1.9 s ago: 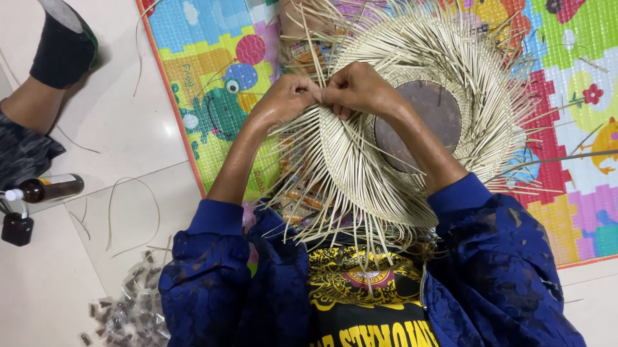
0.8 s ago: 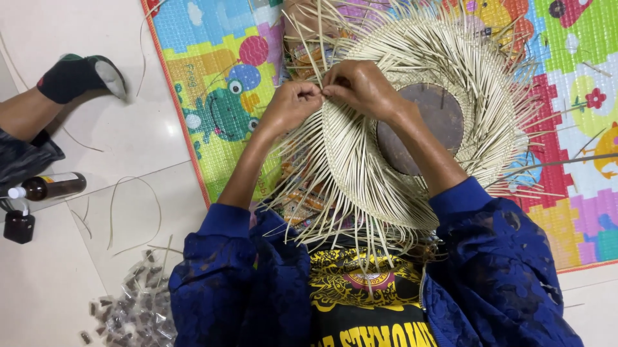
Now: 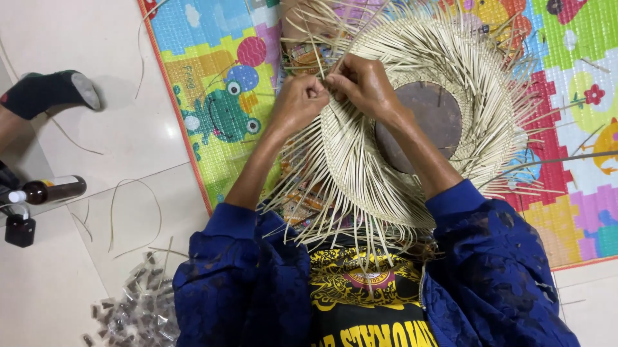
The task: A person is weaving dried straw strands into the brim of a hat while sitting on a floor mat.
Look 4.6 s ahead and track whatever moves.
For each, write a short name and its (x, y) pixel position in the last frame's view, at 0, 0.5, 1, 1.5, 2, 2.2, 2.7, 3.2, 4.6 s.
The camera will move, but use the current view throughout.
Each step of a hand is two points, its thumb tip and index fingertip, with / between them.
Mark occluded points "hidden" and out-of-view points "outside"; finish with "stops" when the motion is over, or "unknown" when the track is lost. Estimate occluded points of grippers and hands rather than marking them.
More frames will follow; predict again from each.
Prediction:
left hand: (322, 99)/(319, 102) (324, 95)/(324, 93) (327, 95)/(325, 98) (326, 96)/(323, 92) (330, 91)/(329, 100) (332, 90)/(328, 97) (333, 96)/(319, 101) (331, 97)/(323, 88) (338, 117)/(346, 114)
right hand: (330, 79)/(334, 80) (337, 102)/(338, 99) (330, 77)/(327, 75) (337, 91)/(336, 90) (346, 125)/(340, 118) (348, 113)/(340, 110) (356, 90)/(352, 80) (336, 88)/(332, 84) (434, 118)/(458, 97)

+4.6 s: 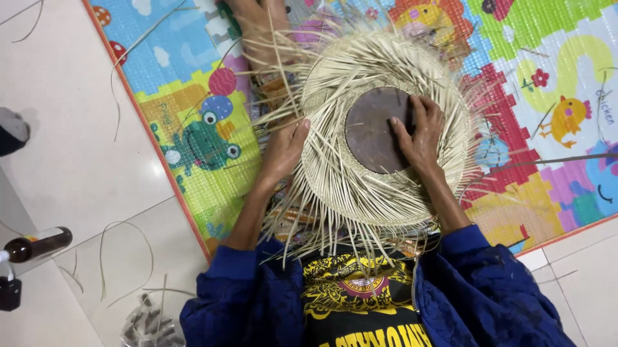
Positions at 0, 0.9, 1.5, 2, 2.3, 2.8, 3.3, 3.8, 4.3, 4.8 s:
woven straw hat with brown center disc: (386, 128) (373, 123) (371, 122) (372, 119) (373, 120) (379, 122) stops
left hand: (301, 131)/(311, 126) (295, 142)/(304, 153) (296, 141)/(299, 140) (258, 226)/(269, 223) (279, 136)/(280, 131) (301, 134)/(300, 134) (297, 136)/(298, 137) (296, 141)/(300, 142) (299, 145)/(298, 144) (293, 144)/(300, 147)
right hand: (392, 118)/(410, 96) (382, 101)/(387, 84) (303, 133)/(288, 133) (299, 129)/(291, 128) (302, 128)/(293, 129) (312, 131)/(302, 128) (310, 145)/(301, 144) (311, 135)/(295, 124) (306, 145)/(311, 145) (317, 142)/(319, 140)

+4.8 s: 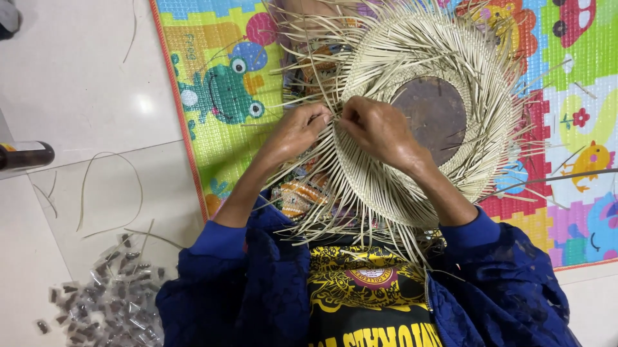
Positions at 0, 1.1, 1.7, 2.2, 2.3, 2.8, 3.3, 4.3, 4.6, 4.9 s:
left hand: (323, 119)/(329, 124) (328, 123)/(328, 124) (330, 120)/(332, 131) (330, 119)/(331, 127) (333, 117)/(330, 123) (326, 117)/(328, 111) (330, 110)/(332, 115) (336, 115)/(321, 110) (333, 115)/(320, 111) (330, 115)/(323, 111)
right hand: (347, 124)/(350, 122) (335, 114)/(336, 105) (338, 126)/(335, 122) (334, 113)/(334, 108) (334, 107)/(334, 100) (334, 111)/(332, 104) (343, 114)/(347, 102) (345, 107)/(338, 102) (344, 108)/(334, 105) (345, 110)/(333, 107)

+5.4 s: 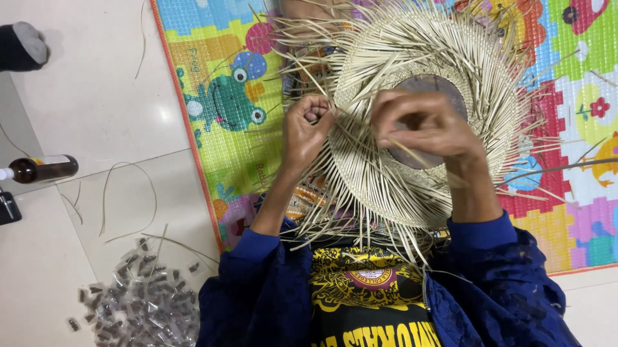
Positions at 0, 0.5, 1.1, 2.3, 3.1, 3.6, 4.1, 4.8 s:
woven straw hat with brown center disc: (422, 119) (424, 118) (425, 119) (429, 116) (428, 106) (418, 104) (454, 112) (461, 119)
left hand: (337, 111)/(334, 107) (331, 110)/(330, 109) (341, 110)/(340, 117) (333, 108)/(330, 116) (337, 91)/(338, 98) (335, 97)/(336, 99) (364, 104)/(358, 107) (376, 119)/(378, 120)
right hand: (384, 143)/(384, 141) (333, 125)/(334, 110) (329, 158)/(323, 158) (286, 183)/(278, 184) (355, 106)/(351, 99) (410, 77)/(412, 83) (432, 125)/(431, 123) (467, 69)/(476, 59)

